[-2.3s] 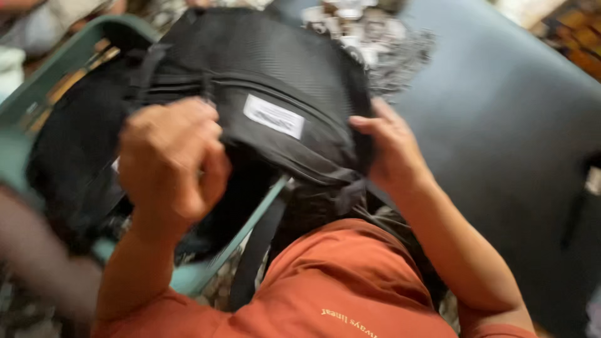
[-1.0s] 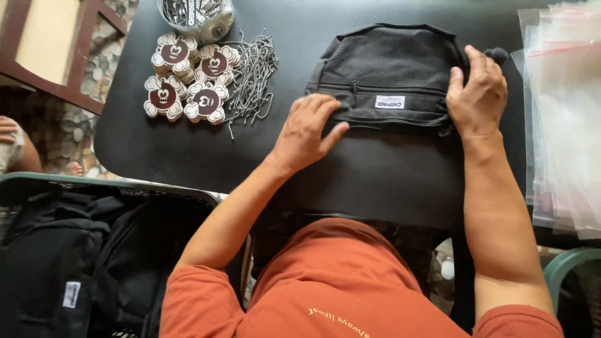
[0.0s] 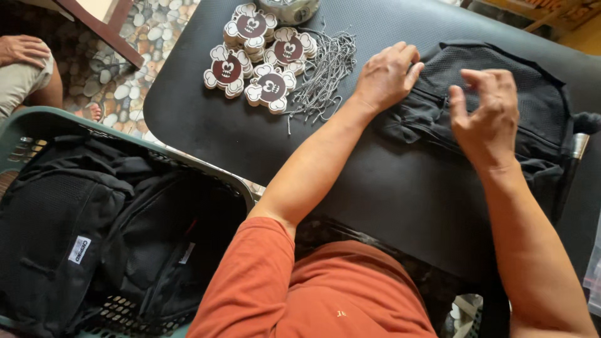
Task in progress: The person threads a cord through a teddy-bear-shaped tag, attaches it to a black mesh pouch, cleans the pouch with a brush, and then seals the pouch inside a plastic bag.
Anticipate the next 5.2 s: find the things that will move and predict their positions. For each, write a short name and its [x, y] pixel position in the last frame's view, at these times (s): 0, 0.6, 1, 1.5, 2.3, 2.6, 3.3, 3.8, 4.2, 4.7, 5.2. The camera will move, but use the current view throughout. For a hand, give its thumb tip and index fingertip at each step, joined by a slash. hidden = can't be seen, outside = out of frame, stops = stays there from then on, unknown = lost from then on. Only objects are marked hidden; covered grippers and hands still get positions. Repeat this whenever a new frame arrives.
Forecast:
black mesh pouch: [488, 115] [484, 114] [491, 111] [474, 112] [488, 108] stops
thin gray cord: hidden hidden [304, 40] [441, 41] [456, 92] [447, 97] [416, 112] [415, 108] [410, 108] [408, 109] [412, 104]
left hand: [422, 67]/[414, 64] [418, 65]/[411, 66] [419, 66]/[413, 66] [420, 65]/[414, 65] [403, 130]/[405, 117] [421, 122]/[418, 115] [411, 104]/[410, 100] [410, 100]/[409, 96] [413, 105]/[411, 100] [407, 101]/[406, 97] [406, 99]/[404, 96]
right hand: [456, 89]/[466, 74] [300, 72]/[307, 58] [302, 37]/[307, 40] [447, 30]/[459, 16] [462, 95]/[465, 100] [452, 102]/[452, 98] [429, 111]/[429, 109] [426, 113]/[425, 105] [408, 118]/[409, 116] [410, 117]/[412, 116] [436, 102]/[427, 95]

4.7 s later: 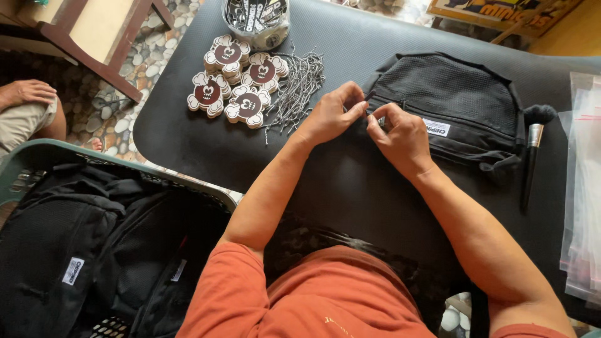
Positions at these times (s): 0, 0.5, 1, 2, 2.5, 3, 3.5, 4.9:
thin gray cord: [367, 113] [370, 108] [369, 115] [368, 113] [366, 116] [366, 116] [375, 113] [372, 126]
left hand: [365, 105]/[364, 102] [364, 104]/[363, 101] [365, 104]/[364, 100] [366, 103]/[364, 100] [367, 106]/[365, 102] [363, 120]/[371, 105] [365, 109]/[374, 93] [337, 77]/[332, 79]
right hand: [370, 120]/[372, 119] [390, 104]/[383, 99] [379, 115]/[377, 110] [373, 121]/[370, 113] [367, 126]/[367, 118] [369, 124]/[368, 116] [389, 116]/[385, 107] [404, 112]/[398, 108]

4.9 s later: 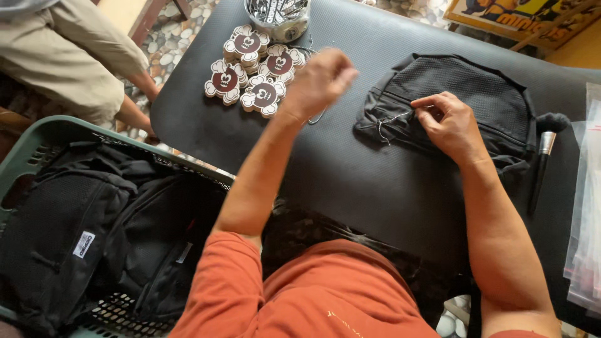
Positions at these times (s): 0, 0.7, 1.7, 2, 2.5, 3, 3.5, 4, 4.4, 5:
brown and white bear-shaped tag: [247, 43] [247, 43] [247, 43] [247, 43] [254, 41] [253, 40] [251, 37] [251, 14] [398, 80] [399, 84]
left hand: [355, 72]/[349, 73] [263, 54]/[235, 38] [265, 50]/[244, 34] [267, 50]/[241, 33] [270, 46]/[245, 30] [267, 41]/[236, 20] [264, 39]/[240, 26] [264, 12]/outside [406, 99]/[417, 55] [404, 107]/[420, 62]
right hand: [418, 110]/[412, 106] [417, 111]/[412, 108] [416, 112]/[411, 109] [416, 112]/[411, 109] [417, 112]/[410, 109] [417, 113]/[411, 109] [417, 113]/[411, 109] [415, 110]/[417, 107] [415, 105]/[419, 96] [415, 101]/[413, 94]

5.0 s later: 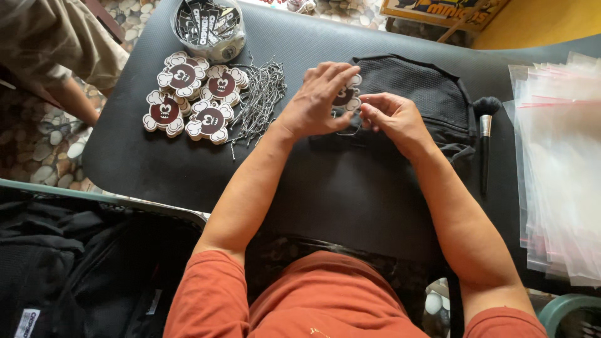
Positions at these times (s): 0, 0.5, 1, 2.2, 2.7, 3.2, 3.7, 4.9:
brown and white bear-shaped tag: [343, 95] [354, 81] [341, 81] [347, 91] [348, 91] [347, 91] [346, 92] [355, 96]
left hand: [352, 113]/[359, 69] [352, 98]/[344, 88] [353, 88]/[347, 86] [353, 98]/[351, 91] [353, 99]/[352, 90] [352, 100]/[352, 89] [353, 100]/[353, 90] [342, 121]/[324, 117]
right hand: [363, 107]/[359, 99] [369, 99]/[369, 103] [365, 102]/[362, 95] [364, 110]/[364, 100] [362, 109]/[365, 100] [360, 108]/[361, 98] [360, 108]/[368, 78] [368, 101]/[371, 97]

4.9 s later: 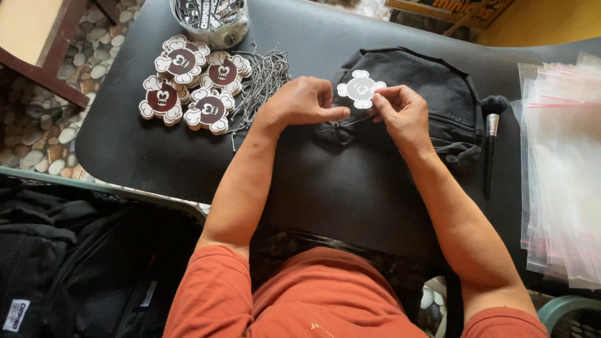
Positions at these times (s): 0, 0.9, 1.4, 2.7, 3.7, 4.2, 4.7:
thin gray cord: [353, 122] [353, 123] [355, 123] [355, 124] [344, 116] [360, 107] [354, 112]
brown and white bear-shaped tag: [361, 89] [359, 92] [359, 91] [360, 92] [359, 95] [358, 112] [347, 117]
left hand: [346, 115]/[328, 110] [339, 117]/[331, 108] [343, 111]/[335, 105] [338, 123]/[343, 116] [350, 90]/[350, 87] [356, 97]/[359, 94] [353, 93]/[358, 86]
right hand: [374, 95]/[376, 91] [371, 99]/[372, 96] [371, 100]/[371, 98] [372, 100]/[373, 96] [369, 101]/[371, 97] [361, 121]/[363, 115] [362, 124]/[360, 117]

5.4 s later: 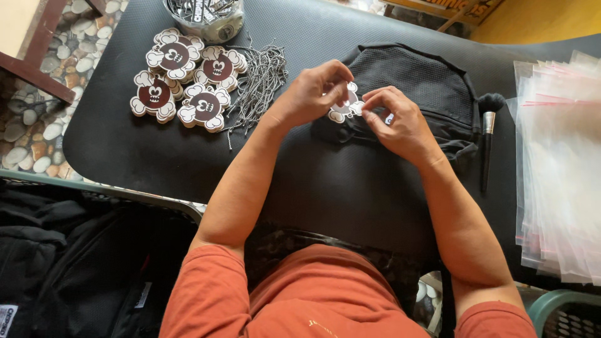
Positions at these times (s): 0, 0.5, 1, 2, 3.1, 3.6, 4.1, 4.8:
thin gray cord: [353, 108] [348, 106] [349, 103] [362, 92] [364, 95] [356, 105] [348, 105] [345, 102]
brown and white bear-shaped tag: [346, 103] [346, 102] [357, 91] [357, 94] [354, 97] [353, 98] [353, 92] [353, 89]
left hand: [346, 86]/[350, 85] [339, 84]/[346, 84] [344, 87]/[350, 85] [360, 89]/[359, 86] [363, 93]/[362, 91] [359, 98]/[362, 94] [349, 98]/[353, 93] [350, 97]/[352, 93]
right hand: [365, 113]/[365, 113] [360, 124]/[360, 122] [360, 122]/[357, 122] [366, 96]/[370, 92] [369, 92]/[374, 88] [355, 109]/[372, 112] [347, 121]/[357, 121] [342, 112]/[346, 109]

